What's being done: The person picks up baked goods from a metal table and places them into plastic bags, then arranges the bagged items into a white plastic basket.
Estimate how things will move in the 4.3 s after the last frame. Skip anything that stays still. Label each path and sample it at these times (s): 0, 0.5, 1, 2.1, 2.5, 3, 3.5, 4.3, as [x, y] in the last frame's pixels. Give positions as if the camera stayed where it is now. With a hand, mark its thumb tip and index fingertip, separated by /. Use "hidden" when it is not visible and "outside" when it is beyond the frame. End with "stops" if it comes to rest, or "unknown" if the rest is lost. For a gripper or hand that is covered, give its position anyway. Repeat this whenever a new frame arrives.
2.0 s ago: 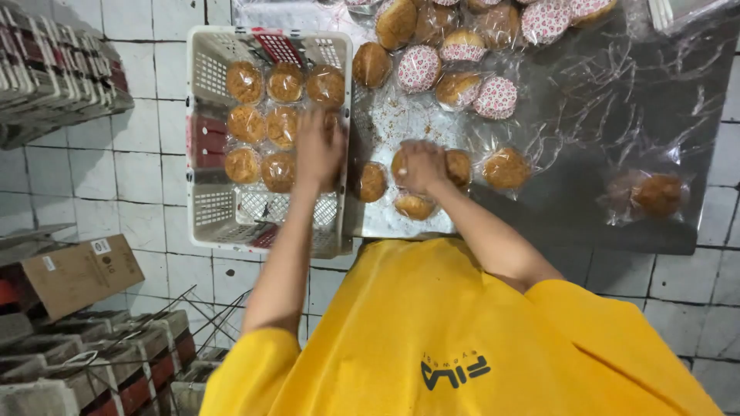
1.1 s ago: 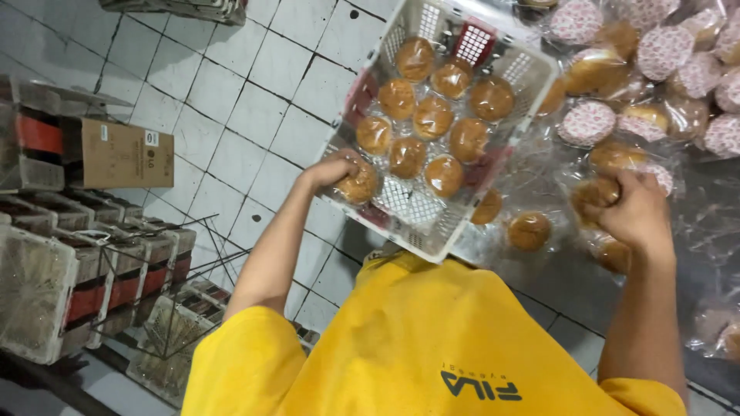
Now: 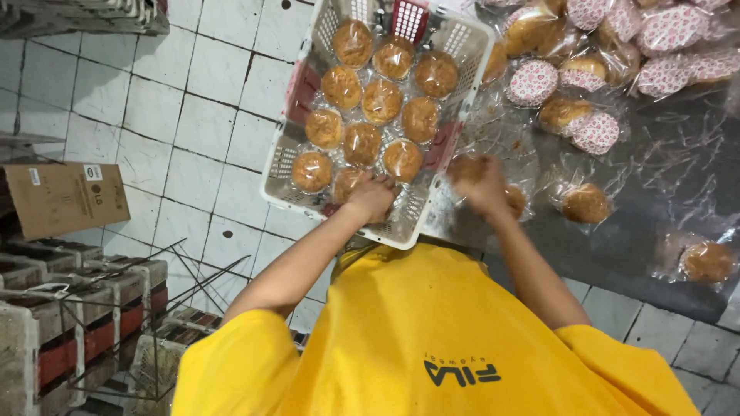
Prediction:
bagged golden bun: [466, 172] [429, 183] [393, 194] stops
bagged golden bun: [511, 201] [511, 201] [509, 207] [364, 43] [354, 19] stops
bagged golden bun: [585, 203] [585, 203] [585, 203] [415, 68] [409, 38] [403, 42] stops
bagged bun in patterned liner: [564, 112] [564, 112] [564, 112] [564, 112] [564, 112] [564, 113] [543, 120] [451, 56]
bagged bun in patterned liner: [595, 132] [595, 132] [595, 132] [595, 132] [595, 132] [595, 132] [595, 132] [571, 159]
left hand: [388, 210]/[397, 195] [348, 183]/[361, 174] [443, 192]/[450, 184] [381, 56]/[356, 16] [350, 41]/[357, 13] [453, 120]/[454, 116] [525, 166]/[519, 143] [463, 39]/[438, 36]
right hand: [454, 191]/[480, 157] [382, 189]/[383, 174] [491, 224]/[503, 184] [407, 104]/[430, 46] [401, 70]/[421, 20] [577, 92]/[620, 68] [545, 132]/[567, 109] [599, 151]/[575, 141]

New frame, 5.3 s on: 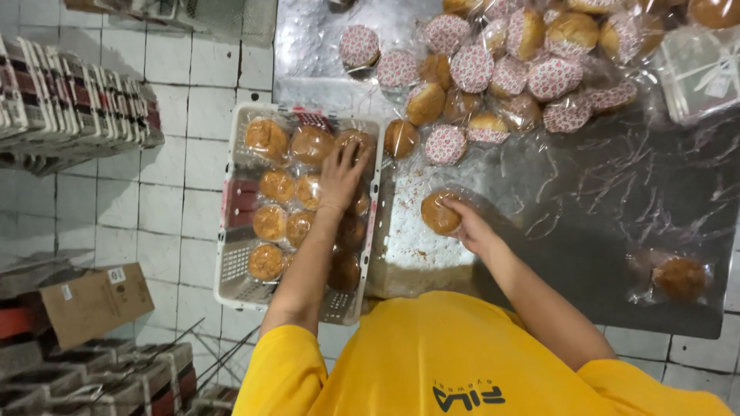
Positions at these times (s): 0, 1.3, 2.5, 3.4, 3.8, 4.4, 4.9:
bagged bun in patterned liner: [441, 213] [272, 182] [268, 190] stops
bagged bun in patterned liner: [400, 139] [437, 221] [504, 293] [493, 266] [503, 243] [490, 275] [522, 268]
left hand: [360, 165]/[372, 153] [288, 201]/[250, 166] [510, 299]/[501, 236] [501, 258]/[475, 221] [534, 254]/[487, 196] [505, 271]/[481, 229] [527, 248]/[516, 235]
right hand: [441, 198]/[447, 197] [437, 224]/[461, 212] [509, 254]/[512, 247] [577, 239]/[573, 234] [542, 243]/[539, 219] [525, 228]/[509, 230] [524, 262]/[518, 234]

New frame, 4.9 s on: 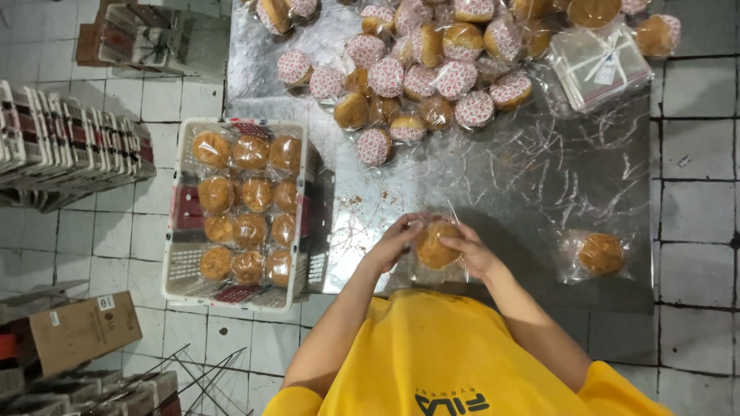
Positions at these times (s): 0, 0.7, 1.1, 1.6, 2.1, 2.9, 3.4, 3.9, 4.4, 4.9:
bagged bun in patterned liner: [438, 245] [435, 241] [421, 247] [342, 216] [243, 191] stops
bagged bun in patterned liner: hidden [472, 158] [472, 158] [472, 158] [472, 158] [430, 193] [273, 197] [282, 194] [275, 195] [275, 195]
bagged bun in patterned liner: [373, 147] [373, 147] [373, 147] [373, 147] [373, 147] [373, 147] [368, 153] [361, 193] [264, 214] [269, 262]
left hand: [427, 220]/[427, 214] [401, 200]/[403, 202] [405, 248]/[405, 253] [345, 232]/[350, 226] [242, 227]/[223, 181] [381, 220]/[372, 197] [266, 186]/[249, 171] [281, 219]/[278, 181] [278, 234]/[262, 194] [259, 269]/[256, 220]
right hand: [440, 240]/[439, 217] [465, 191]/[475, 195] [437, 250]/[446, 252] [321, 252]/[336, 201] [228, 190]/[257, 167] [438, 184]/[430, 183] [382, 173]/[361, 142] [381, 185]/[368, 186] [284, 227]/[290, 191] [278, 225]/[288, 215]

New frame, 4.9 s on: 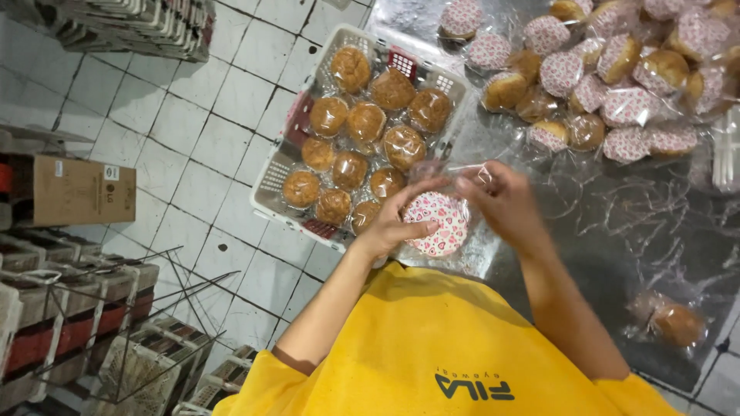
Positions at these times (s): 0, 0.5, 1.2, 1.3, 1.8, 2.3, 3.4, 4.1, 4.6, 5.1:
bagged bun in patterned liner: [436, 223] [489, 240] [512, 236] [515, 231] [570, 246] [517, 224] [311, 158] stops
bagged bun in patterned liner: [504, 91] [504, 91] [504, 91] [504, 91] [504, 91] [504, 91] [504, 91] [513, 145] [527, 216] [545, 218]
left hand: [436, 228]/[436, 174] [484, 239]/[489, 171] [523, 231]/[518, 202] [529, 225]/[517, 196] [583, 203]/[580, 201] [506, 203]/[505, 211] [328, 174]/[307, 143] [505, 212]/[475, 160] [523, 218]/[524, 198] [535, 227]/[524, 157]
right hand: [459, 189]/[467, 181] [507, 176]/[512, 173] [580, 241]/[575, 235] [572, 252]/[568, 240] [573, 258]/[574, 230] [541, 217]/[549, 224] [454, 175]/[458, 172] [497, 143]/[528, 130] [534, 221]/[550, 202] [550, 234]/[571, 203]

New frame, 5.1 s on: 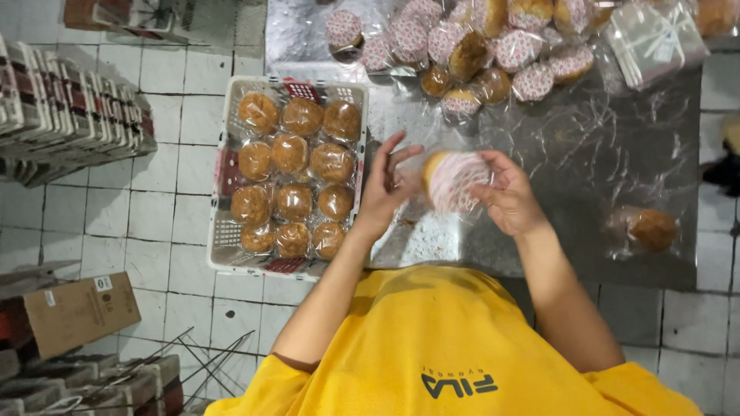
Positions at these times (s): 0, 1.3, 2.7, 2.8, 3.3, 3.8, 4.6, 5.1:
bagged bun in patterned liner: [456, 181] [429, 203] [468, 253] [468, 247] [440, 209] [334, 202] [296, 202] [297, 202]
bagged bun in patterned liner: [467, 55] [467, 55] [467, 55] [467, 55] [467, 55] [467, 55] [473, 52] [391, 166]
left hand: [427, 196]/[407, 136] [430, 204]/[413, 167] [449, 237]/[446, 243] [448, 225]/[445, 230] [418, 217]/[416, 215] [325, 230]/[321, 213] [315, 205]/[309, 174] [400, 169]/[387, 154]
right hand: [464, 194]/[474, 159] [517, 197]/[522, 186] [478, 233]/[485, 242] [480, 226]/[490, 237] [455, 213]/[466, 214] [309, 234]/[309, 187] [436, 56]/[476, 19] [429, 123]/[431, 103]

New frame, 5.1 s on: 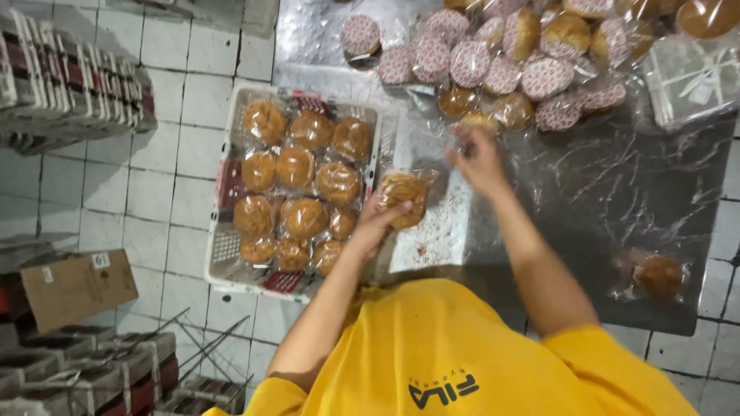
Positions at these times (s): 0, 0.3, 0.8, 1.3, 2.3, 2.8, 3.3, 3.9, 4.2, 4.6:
bagged bun in patterned liner: [402, 198] [333, 230] [339, 230] stops
bagged bun in patterned liner: [476, 125] [468, 142] [457, 205] [460, 233] [527, 263] [503, 286] [503, 292] [460, 250] [504, 242] [496, 262]
left hand: [411, 205]/[399, 182] [335, 235]/[316, 212] [332, 237]/[331, 215] [461, 256]/[436, 207] [521, 281]/[499, 257] [506, 301]/[496, 227] [507, 319]/[510, 225] [469, 258]/[450, 223] [512, 259]/[464, 210] [466, 224]/[470, 223]
right hand: [446, 156]/[450, 133] [468, 158]/[474, 135] [456, 211]/[470, 200] [493, 250]/[506, 224] [530, 280]/[540, 242] [539, 248]/[547, 243] [531, 211]/[532, 212] [513, 274]/[515, 247] [502, 253]/[500, 229] [526, 221]/[535, 222]

